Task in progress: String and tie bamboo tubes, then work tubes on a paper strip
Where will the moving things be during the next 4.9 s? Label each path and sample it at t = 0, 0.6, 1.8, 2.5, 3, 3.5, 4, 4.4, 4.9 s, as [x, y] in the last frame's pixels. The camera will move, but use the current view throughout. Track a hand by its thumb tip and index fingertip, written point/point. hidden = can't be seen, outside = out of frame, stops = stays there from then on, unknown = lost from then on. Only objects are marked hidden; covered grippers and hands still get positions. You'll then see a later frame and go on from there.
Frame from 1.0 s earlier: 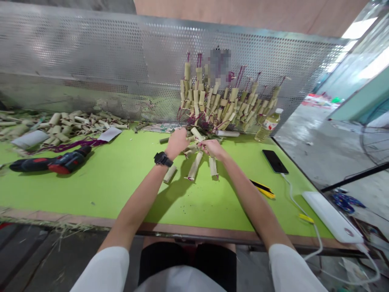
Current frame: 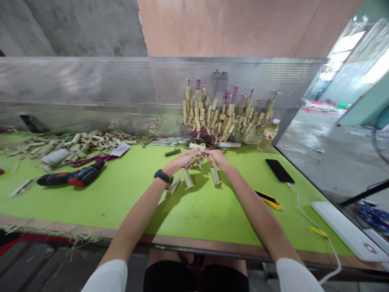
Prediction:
bamboo tube figure strung on purple cord: [198, 162] [197, 161] [195, 163] [196, 162] [196, 159] [194, 160] [195, 158] [190, 165] [191, 153]
left hand: [199, 152]/[200, 159] [194, 146]/[192, 153] [193, 144]/[193, 152] [198, 151]/[194, 158] [194, 147]/[193, 148] [200, 152]/[196, 153] [186, 136]/[186, 146] [195, 145]/[192, 159] [196, 144]/[196, 142]
right hand: [203, 152]/[202, 154] [200, 153]/[197, 157] [197, 150]/[198, 157] [201, 148]/[199, 154] [200, 149]/[203, 157] [201, 147]/[199, 153] [198, 145]/[198, 153] [192, 151]/[195, 157] [194, 151]/[195, 154]

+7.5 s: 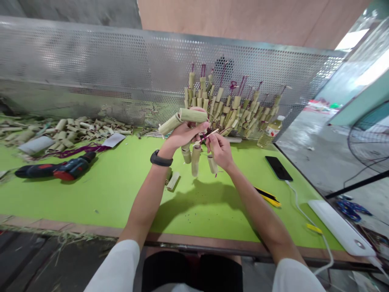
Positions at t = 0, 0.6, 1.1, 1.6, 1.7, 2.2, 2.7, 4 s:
bamboo tube figure strung on purple cord: [196, 140] [191, 141] [198, 146] [203, 146] [203, 147] [202, 146] [199, 146] [209, 169]
left hand: [212, 123]/[206, 120] [201, 115]/[198, 118] [216, 125]/[209, 124] [221, 137]/[216, 130] [220, 137]/[216, 129] [213, 127]/[213, 120] unknown
right hand: [210, 135]/[207, 146] [203, 135]/[207, 152] [199, 149]/[201, 152] [212, 136]/[214, 140] [213, 136]/[214, 141] [215, 132]/[214, 138] [205, 140]/[210, 146] [217, 165]/[217, 171]

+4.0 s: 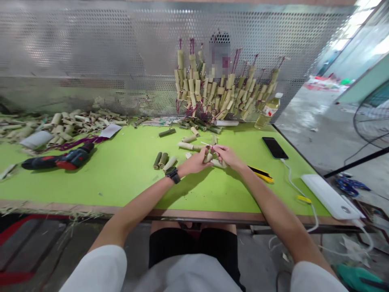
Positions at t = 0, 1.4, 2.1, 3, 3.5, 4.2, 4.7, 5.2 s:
bamboo tube figure strung on purple cord: [204, 152] [201, 157] [199, 161] [201, 163] stops
left hand: [213, 163]/[210, 156] [199, 154]/[199, 160] [201, 153]/[205, 160] [204, 156]/[198, 163] [199, 157]/[193, 165] [199, 169]/[197, 170] [196, 171]/[203, 162] [196, 170]/[207, 170]
right hand: [211, 147]/[212, 153] [209, 155]/[209, 161] [208, 159]/[208, 163] [206, 166]/[202, 162] [212, 182]/[211, 170] [214, 163]/[211, 163] [206, 155]/[198, 150] [207, 153]/[201, 151]

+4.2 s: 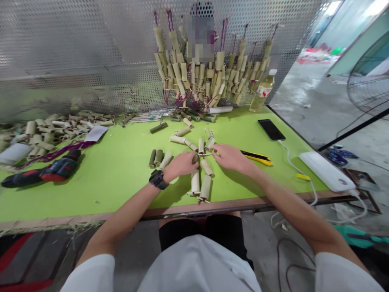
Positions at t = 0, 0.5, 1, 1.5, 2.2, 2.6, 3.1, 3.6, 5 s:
left hand: [197, 162]/[195, 163] [194, 164]/[201, 153] [194, 163]/[206, 162] [194, 165]/[203, 170] [197, 158]/[198, 149] [194, 161]/[196, 154] [193, 151]/[195, 153] [198, 152]/[194, 156] [199, 152]/[200, 156]
right hand: [212, 153]/[209, 153] [202, 146]/[194, 142] [203, 144]/[197, 142] [203, 144]/[197, 142] [201, 147]/[199, 144] [204, 151]/[202, 153] [201, 160]/[206, 161] [205, 158]/[207, 161] [212, 149]/[211, 152]

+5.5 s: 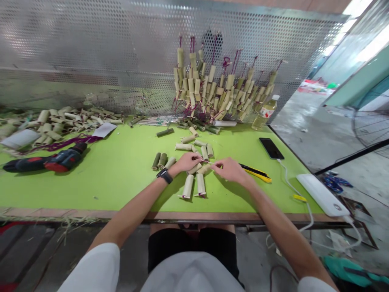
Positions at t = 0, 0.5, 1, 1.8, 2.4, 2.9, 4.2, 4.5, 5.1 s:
left hand: [202, 159]/[203, 162] [201, 169]/[193, 174] [192, 168]/[195, 168] [195, 167]/[193, 167] [192, 159]/[191, 161] [202, 169]/[188, 174] [194, 159]/[194, 164] [191, 161]/[195, 165] [199, 159]/[201, 161]
right hand: [211, 165]/[215, 174] [202, 161]/[203, 160] [206, 162]/[201, 164] [206, 159]/[202, 162] [207, 158]/[202, 161] [205, 160]/[201, 160] [198, 166]/[209, 151] [207, 168]/[205, 158] [215, 165]/[210, 154]

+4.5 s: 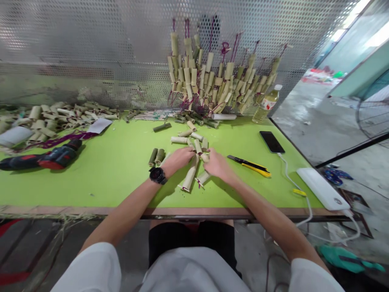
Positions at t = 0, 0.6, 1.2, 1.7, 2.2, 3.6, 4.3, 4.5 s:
left hand: [189, 156]/[193, 160] [196, 154]/[199, 156] [192, 153]/[196, 157] [194, 155]/[194, 160] [195, 156]/[195, 162] [204, 148]/[195, 149] [203, 138]/[200, 136] unknown
right hand: [205, 163]/[203, 152] [213, 160]/[208, 149] [200, 172]/[208, 176] [206, 149]/[206, 151] [204, 155]/[202, 158] [209, 152]/[206, 148] [208, 149]/[208, 148] [205, 148]/[204, 145]

